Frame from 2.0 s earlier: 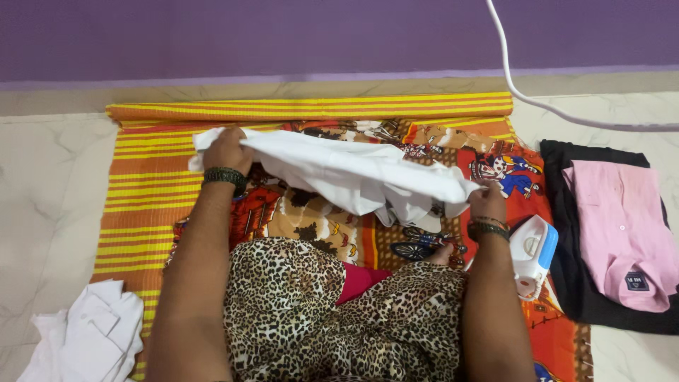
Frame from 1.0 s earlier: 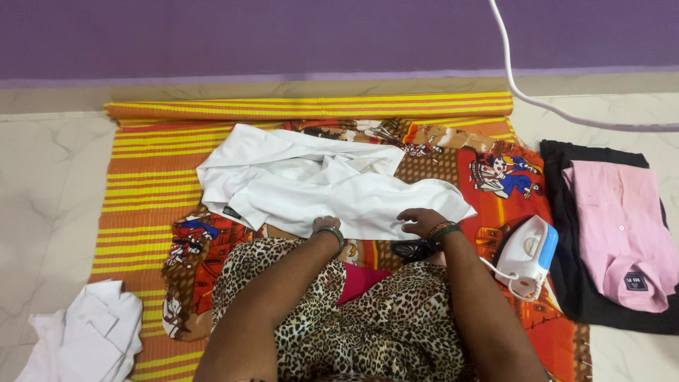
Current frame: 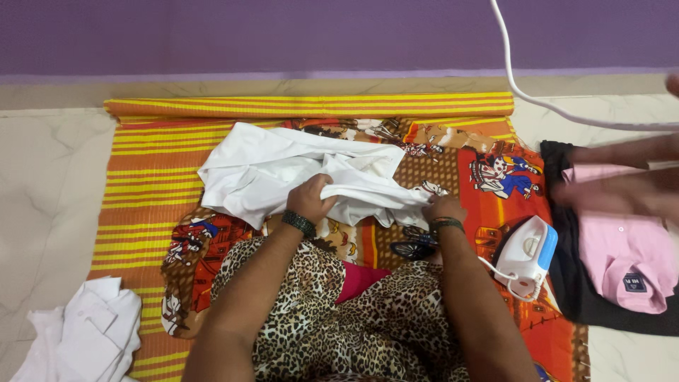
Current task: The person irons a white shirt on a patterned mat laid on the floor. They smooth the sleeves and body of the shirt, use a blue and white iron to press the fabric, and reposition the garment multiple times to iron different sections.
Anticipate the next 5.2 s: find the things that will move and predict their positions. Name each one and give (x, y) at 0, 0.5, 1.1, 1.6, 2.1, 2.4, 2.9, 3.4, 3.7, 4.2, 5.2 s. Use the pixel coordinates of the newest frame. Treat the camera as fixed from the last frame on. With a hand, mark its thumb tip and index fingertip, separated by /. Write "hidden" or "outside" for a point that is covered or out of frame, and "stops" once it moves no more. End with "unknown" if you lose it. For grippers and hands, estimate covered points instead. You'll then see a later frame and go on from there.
white long-sleeved shirt: (316, 175) (320, 173) (337, 175) (344, 179) (304, 78) (306, 99) (321, 164) (321, 160) (323, 143) (339, 56) (301, 107)
left hand: (335, 195)/(329, 182) (313, 201)/(316, 184) (338, 214)/(343, 203) (337, 207)/(341, 191) unknown
right hand: (421, 211)/(429, 201) (437, 201)/(443, 201) (568, 213)/(568, 207) (531, 202)/(528, 197) (434, 181)/(440, 180) (466, 186)/(467, 178) (534, 191)/(544, 198) (533, 194)/(541, 196) (510, 189)/(507, 186) (512, 182)/(515, 179) (517, 188)/(520, 181)

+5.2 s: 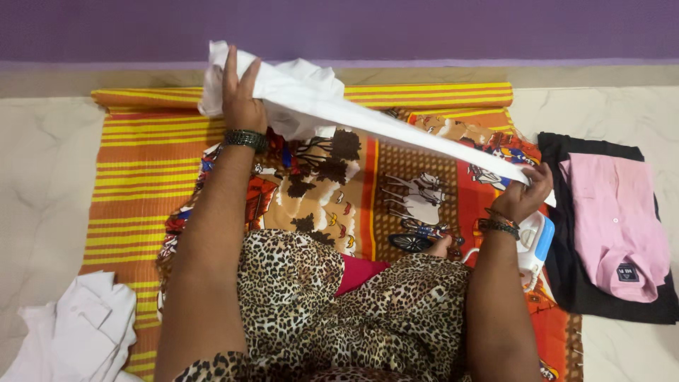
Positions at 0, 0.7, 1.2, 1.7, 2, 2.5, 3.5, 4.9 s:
white long-sleeved shirt: (297, 98) (297, 155) (295, 153) (294, 150) (293, 152) (289, 147) (288, 146) (293, 143)
left hand: (247, 91)/(262, 65) (276, 185)/(277, 182) (303, 206)/(302, 198) (300, 210)/(300, 202) stops
right hand: (518, 182)/(520, 174) (480, 203)/(481, 203) (469, 201)/(484, 196) (457, 204)/(472, 214) (463, 192)/(474, 173) (448, 195)/(460, 177) (461, 202)/(473, 209) (485, 196)/(500, 184)

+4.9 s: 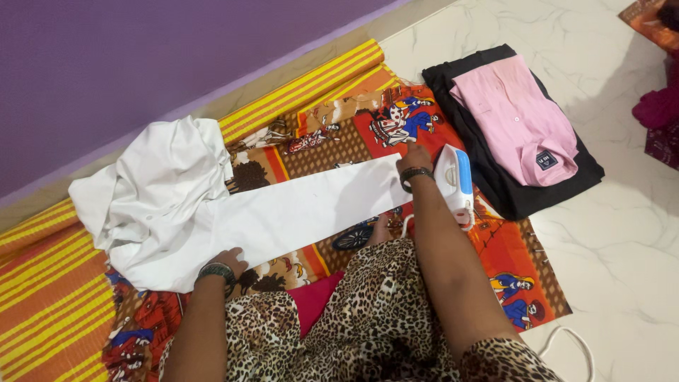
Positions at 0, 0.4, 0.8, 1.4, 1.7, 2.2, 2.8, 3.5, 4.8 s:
blue and white iron: (454, 183) (457, 180) (448, 173) (332, 183) (329, 196) (351, 179) (403, 168) (373, 163) (353, 181)
left hand: (246, 263)/(239, 249) (248, 256)/(242, 243) (251, 252)/(244, 239) (250, 249)/(244, 236) unknown
right hand: (401, 160)/(409, 142) (427, 161)/(463, 143) (450, 172)/(469, 166) (344, 181)/(341, 160) (335, 195)/(331, 178) (355, 181)/(361, 164) (407, 164)/(421, 156) (383, 168)/(390, 148) (367, 182)/(355, 171)

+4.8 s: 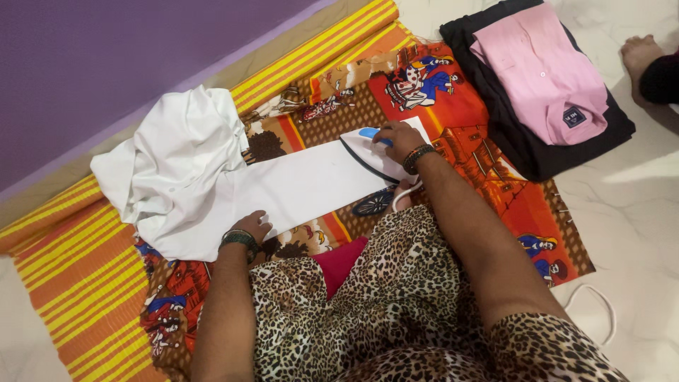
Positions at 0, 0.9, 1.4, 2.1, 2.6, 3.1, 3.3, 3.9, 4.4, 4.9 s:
blue and white iron: (375, 152) (394, 147) (423, 139) (394, 147) (389, 148) (408, 137) (426, 133) (387, 145) (373, 154) (354, 177)
right hand: (389, 152)/(376, 141) (405, 151)/(402, 126) (430, 138)/(442, 121) (410, 150)/(405, 126) (405, 152)/(401, 127) (417, 138)/(426, 122) (427, 129)/(446, 122) (403, 149)/(402, 128) (393, 152)/(392, 136) (375, 171)/(364, 154)

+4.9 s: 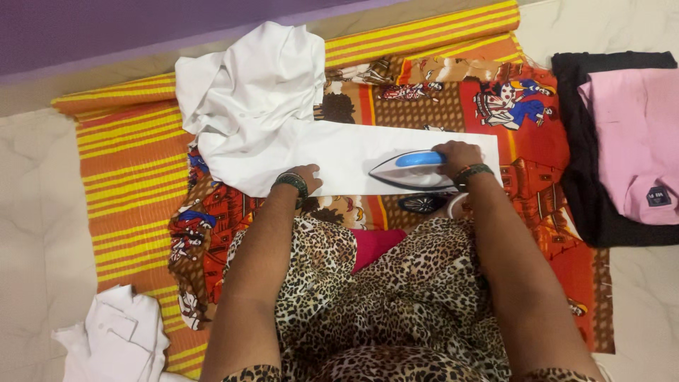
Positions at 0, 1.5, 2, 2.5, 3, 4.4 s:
blue and white iron: (414, 170) (378, 154) (376, 149) (360, 172) (351, 156) (327, 166)
left hand: (320, 182)/(317, 169) (320, 181)/(316, 167) (320, 179)/(315, 165) (319, 178)/(316, 165) (313, 164)/(306, 158) (269, 140)/(269, 139)
right hand: (437, 172)/(433, 152) (391, 166)/(405, 145) (387, 164)/(400, 143) (381, 181)/(381, 156) (367, 168)/(381, 148) (352, 179)/(354, 153)

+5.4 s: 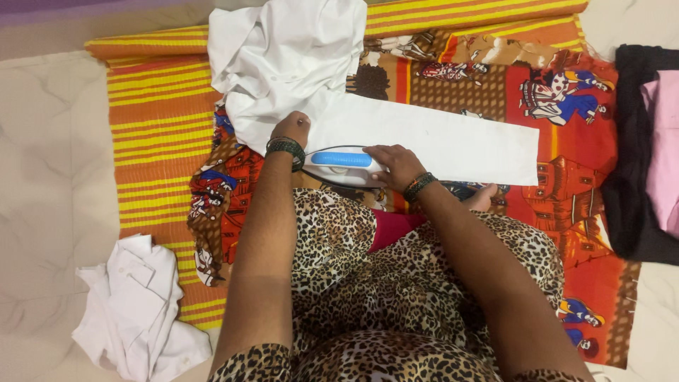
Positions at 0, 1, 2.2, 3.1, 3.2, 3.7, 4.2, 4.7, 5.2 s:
blue and white iron: (342, 167) (355, 166) stops
left hand: (309, 121)/(306, 121) (367, 173)/(354, 156) (367, 173)/(356, 156) (356, 163)/(354, 156) (355, 164)/(353, 156) (364, 156)/(352, 158) (341, 161)/(339, 154) (349, 161)/(344, 147) (349, 163)/(343, 147)
right hand: (372, 177)/(366, 148) (400, 165)/(401, 157) (395, 170)/(398, 159) stops

